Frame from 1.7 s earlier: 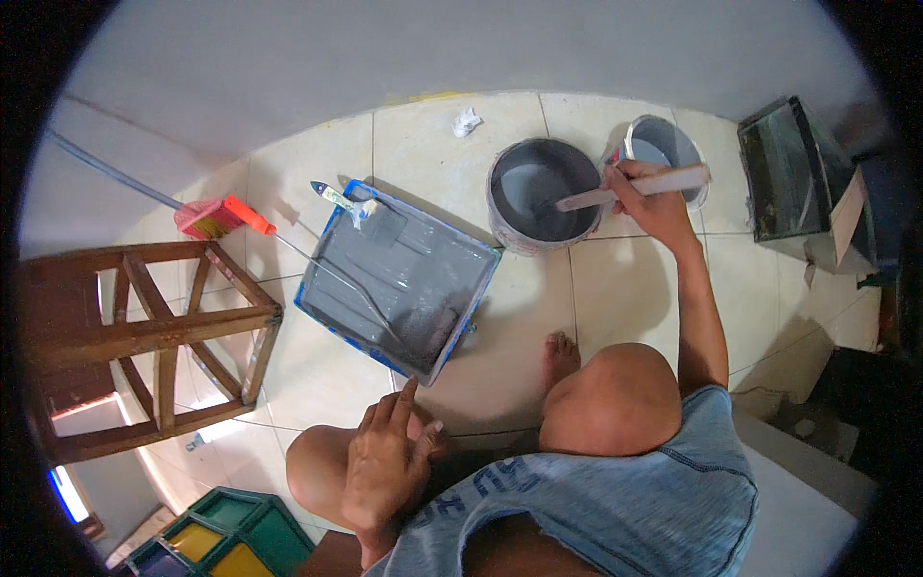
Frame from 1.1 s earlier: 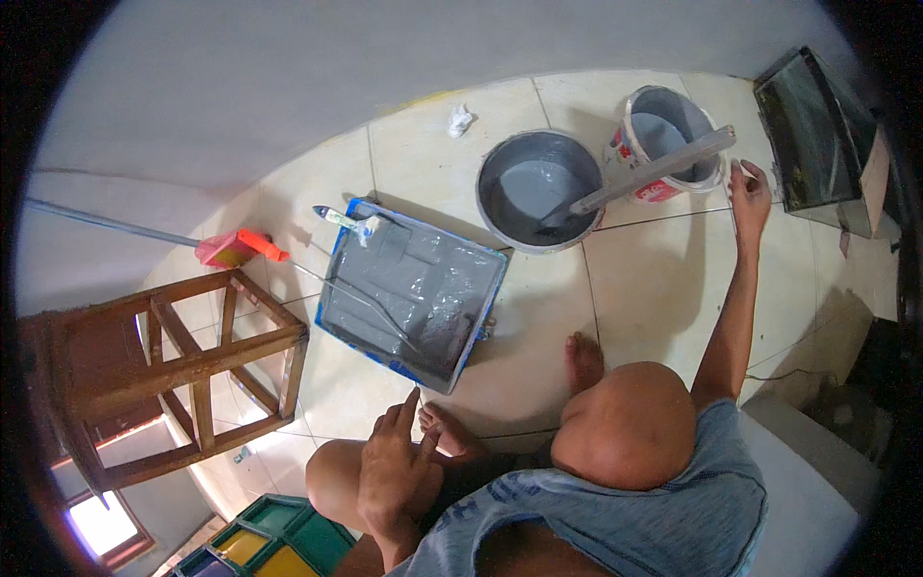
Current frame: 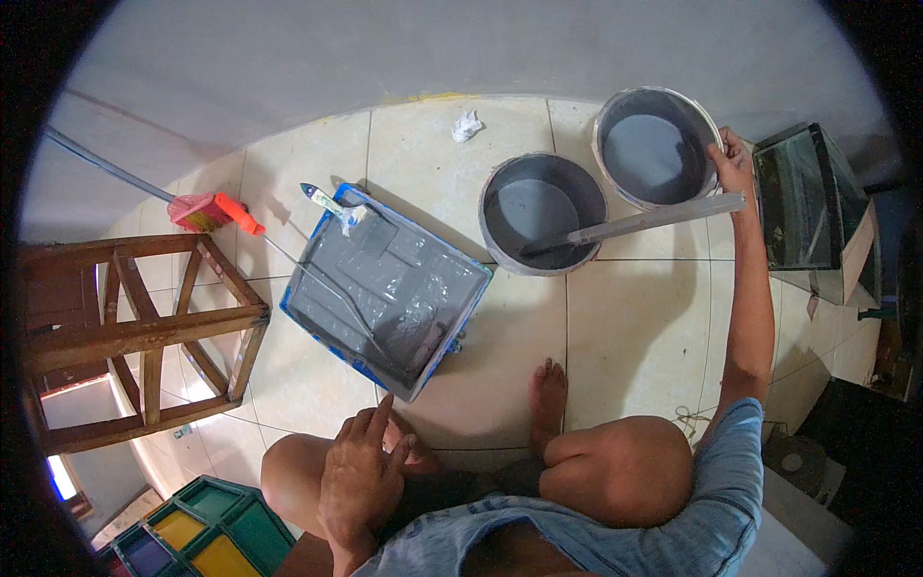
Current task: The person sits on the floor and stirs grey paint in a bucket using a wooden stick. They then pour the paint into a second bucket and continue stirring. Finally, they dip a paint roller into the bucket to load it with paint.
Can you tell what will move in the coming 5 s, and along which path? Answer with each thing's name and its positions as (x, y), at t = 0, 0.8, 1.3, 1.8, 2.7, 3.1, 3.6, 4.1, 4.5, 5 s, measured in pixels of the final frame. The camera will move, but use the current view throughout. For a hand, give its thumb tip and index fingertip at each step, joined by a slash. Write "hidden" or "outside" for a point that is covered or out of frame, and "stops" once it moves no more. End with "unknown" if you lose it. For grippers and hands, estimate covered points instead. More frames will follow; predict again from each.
wooden stirring stick: (632, 224) (632, 224) (632, 224) (632, 224) (632, 224) (632, 224) (632, 224) (632, 224) (632, 224) (642, 204)
white paint bucket with red label: (656, 150) (633, 141) (627, 136) (633, 139) (632, 137) (642, 146) (631, 156) (637, 162) (639, 150) (639, 150)
left hand: (408, 443)/(386, 402) (412, 459)/(385, 413) (411, 454)/(386, 411) (410, 452)/(384, 409) (413, 454)/(387, 411) (415, 449)/(389, 405) (417, 449)/(393, 409) (430, 433)/(406, 394) (401, 420)/(376, 374) (370, 483)/(340, 417)
right hand: (705, 146)/(707, 142) (683, 109)/(690, 106) (674, 107)/(680, 74) (678, 113)/(683, 100) (677, 113)/(682, 101) (691, 131)/(700, 134) (680, 150)/(689, 149) (714, 180)/(712, 175) (675, 179)/(660, 149) (664, 149)/(655, 165)

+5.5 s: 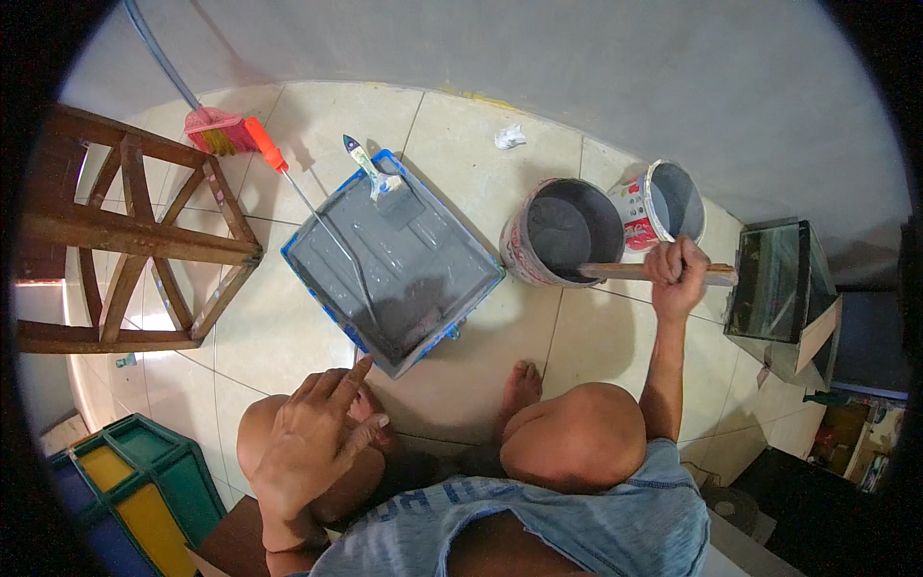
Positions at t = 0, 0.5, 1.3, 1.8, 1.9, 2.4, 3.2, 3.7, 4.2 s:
wooden stirring stick: (649, 271) (650, 265) (636, 253) (646, 254) (658, 252) (668, 245) (663, 244) (664, 229) (663, 227)
right hand: (691, 239)/(676, 270) (690, 236)/(677, 263) (674, 238)/(659, 260) (684, 231)/(666, 255) (695, 226)/(678, 250) (689, 217)/(679, 243) (689, 210)/(679, 236) (686, 200)/(674, 224) (675, 203)/(666, 226)

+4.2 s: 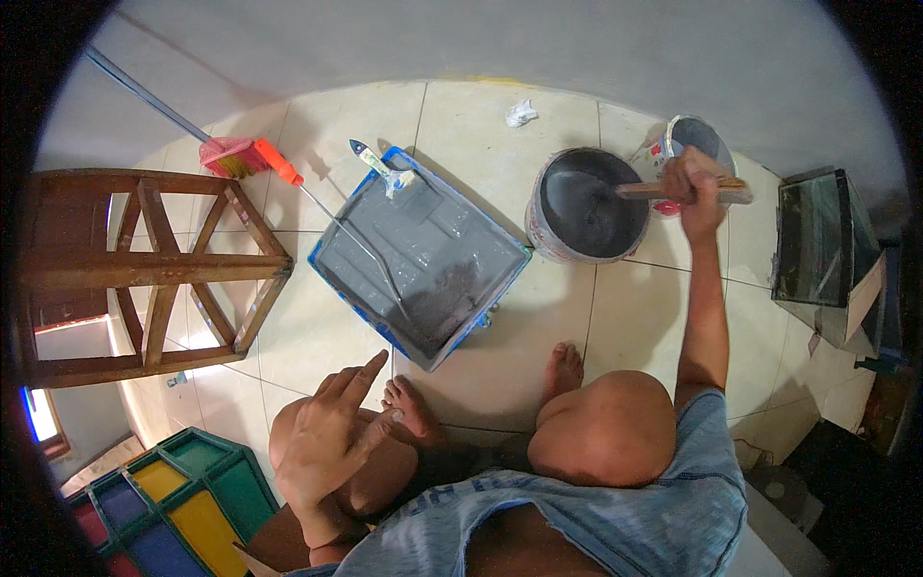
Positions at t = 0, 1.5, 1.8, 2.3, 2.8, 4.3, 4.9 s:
wooden stirring stick: (675, 190) (665, 134) (683, 158) (683, 167) (615, 181) (641, 199) (663, 217)
right hand: (689, 162)/(685, 188) (666, 84)/(668, 122) (729, 108)/(719, 147) (720, 110)/(709, 156) (603, 150)/(593, 159) (670, 167)/(663, 200) (666, 181)/(668, 210)

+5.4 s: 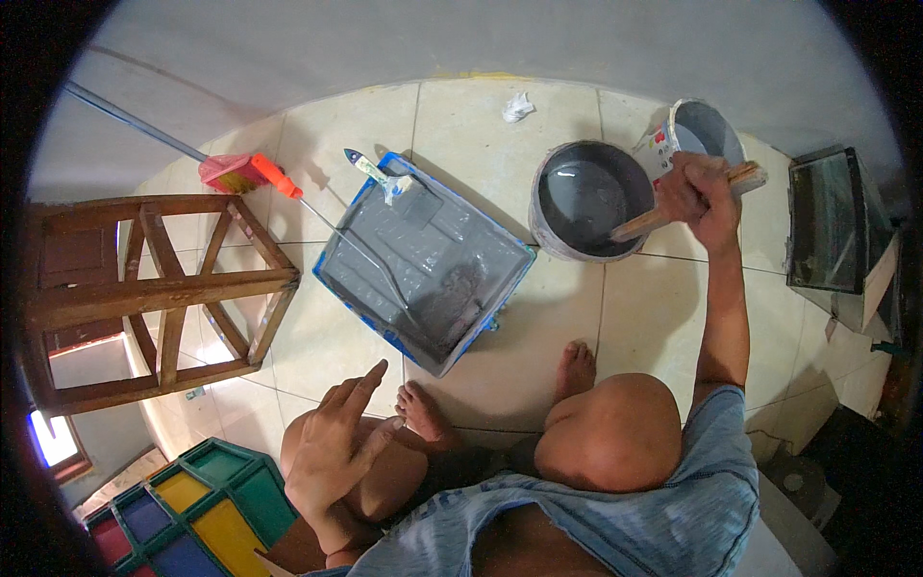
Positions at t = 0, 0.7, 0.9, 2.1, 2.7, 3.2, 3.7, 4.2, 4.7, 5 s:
wooden stirring stick: (678, 208) (670, 170) (680, 210) (667, 165) (667, 165) (632, 173) (634, 213) (648, 236) (665, 226) (644, 174)
right hand: (687, 159)/(688, 191) (670, 130)/(674, 158) (675, 170)/(682, 199) (684, 114)/(685, 140) (688, 124)/(686, 153) (631, 127)/(635, 157) (626, 170)/(634, 200) (642, 186)/(649, 223) (663, 176)/(668, 212) (653, 131)/(656, 167)

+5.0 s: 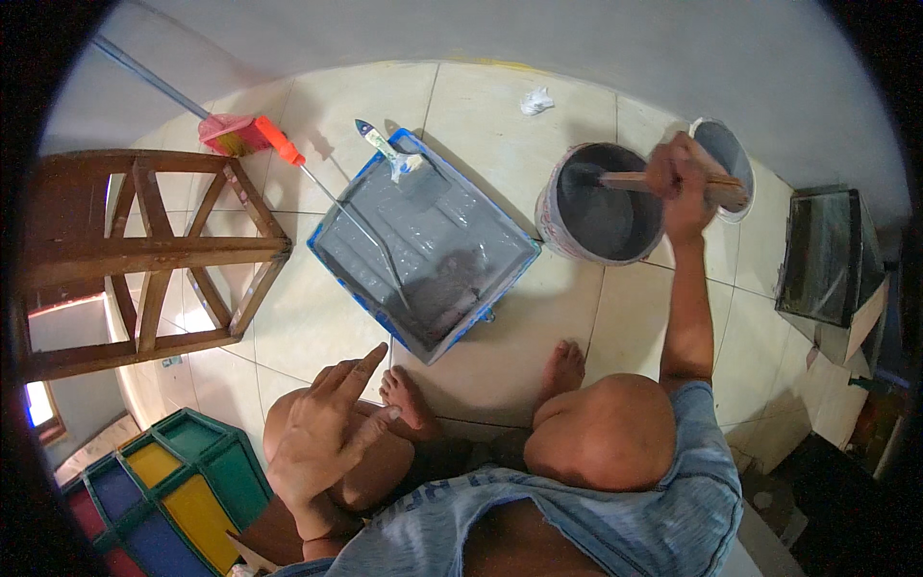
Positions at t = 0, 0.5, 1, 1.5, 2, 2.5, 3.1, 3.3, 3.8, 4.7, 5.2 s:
wooden stirring stick: (659, 183) (644, 188) (655, 205) (648, 207) (658, 204) (652, 194) (669, 186) (689, 215) (681, 214) (664, 135) (627, 143)
left hand: (396, 416)/(374, 353) (388, 420)/(380, 350) (392, 419)/(381, 348) (389, 416)/(379, 347) (392, 417)/(377, 348) (390, 423)/(380, 352) (393, 419)/(379, 348) (387, 420)/(369, 357) (389, 424)/(369, 360) (392, 434)/(373, 366) (380, 438)/(359, 372)
right hand: (673, 143)/(670, 178) (653, 154)/(633, 173) (674, 166)/(669, 196) (658, 162)/(655, 196) (682, 163)/(679, 195) (677, 151)/(671, 181) (700, 149)/(697, 173) (714, 159)/(711, 195) (690, 162)/(671, 160) (680, 92)/(679, 83) (571, 45)/(595, 9)

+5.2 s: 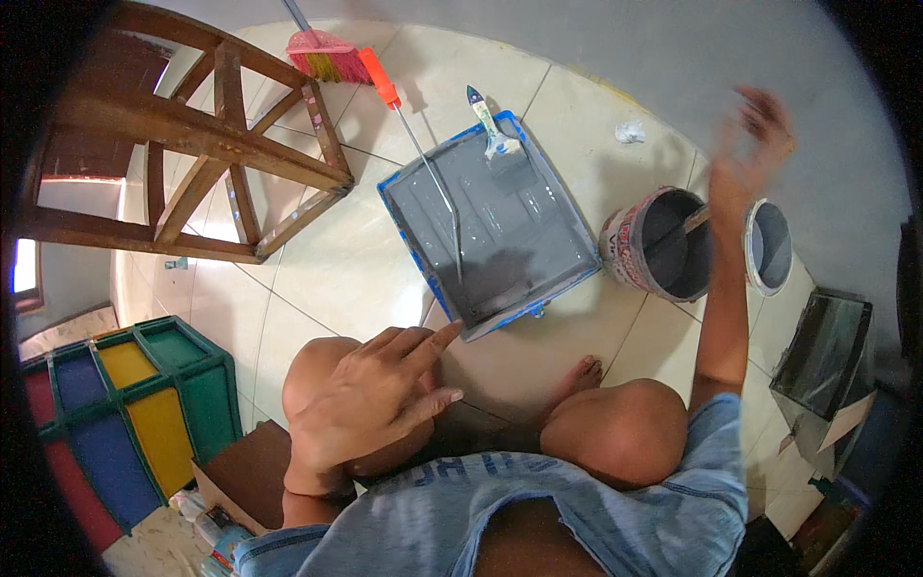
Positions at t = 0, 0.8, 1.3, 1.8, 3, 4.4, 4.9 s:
paint roller with orange handle: (437, 180) (443, 173) (777, 175) (881, 285) (828, 320) (830, 350) (807, 359)
left hand: (451, 398)/(449, 324) (422, 446)/(414, 362) (446, 414)/(454, 344) (489, 384)/(487, 314) (499, 381)/(499, 310) (497, 378)/(499, 310) (494, 373)/(491, 308)
right hand: (719, 112)/(750, 95) (370, 71)/(380, 75) unknown

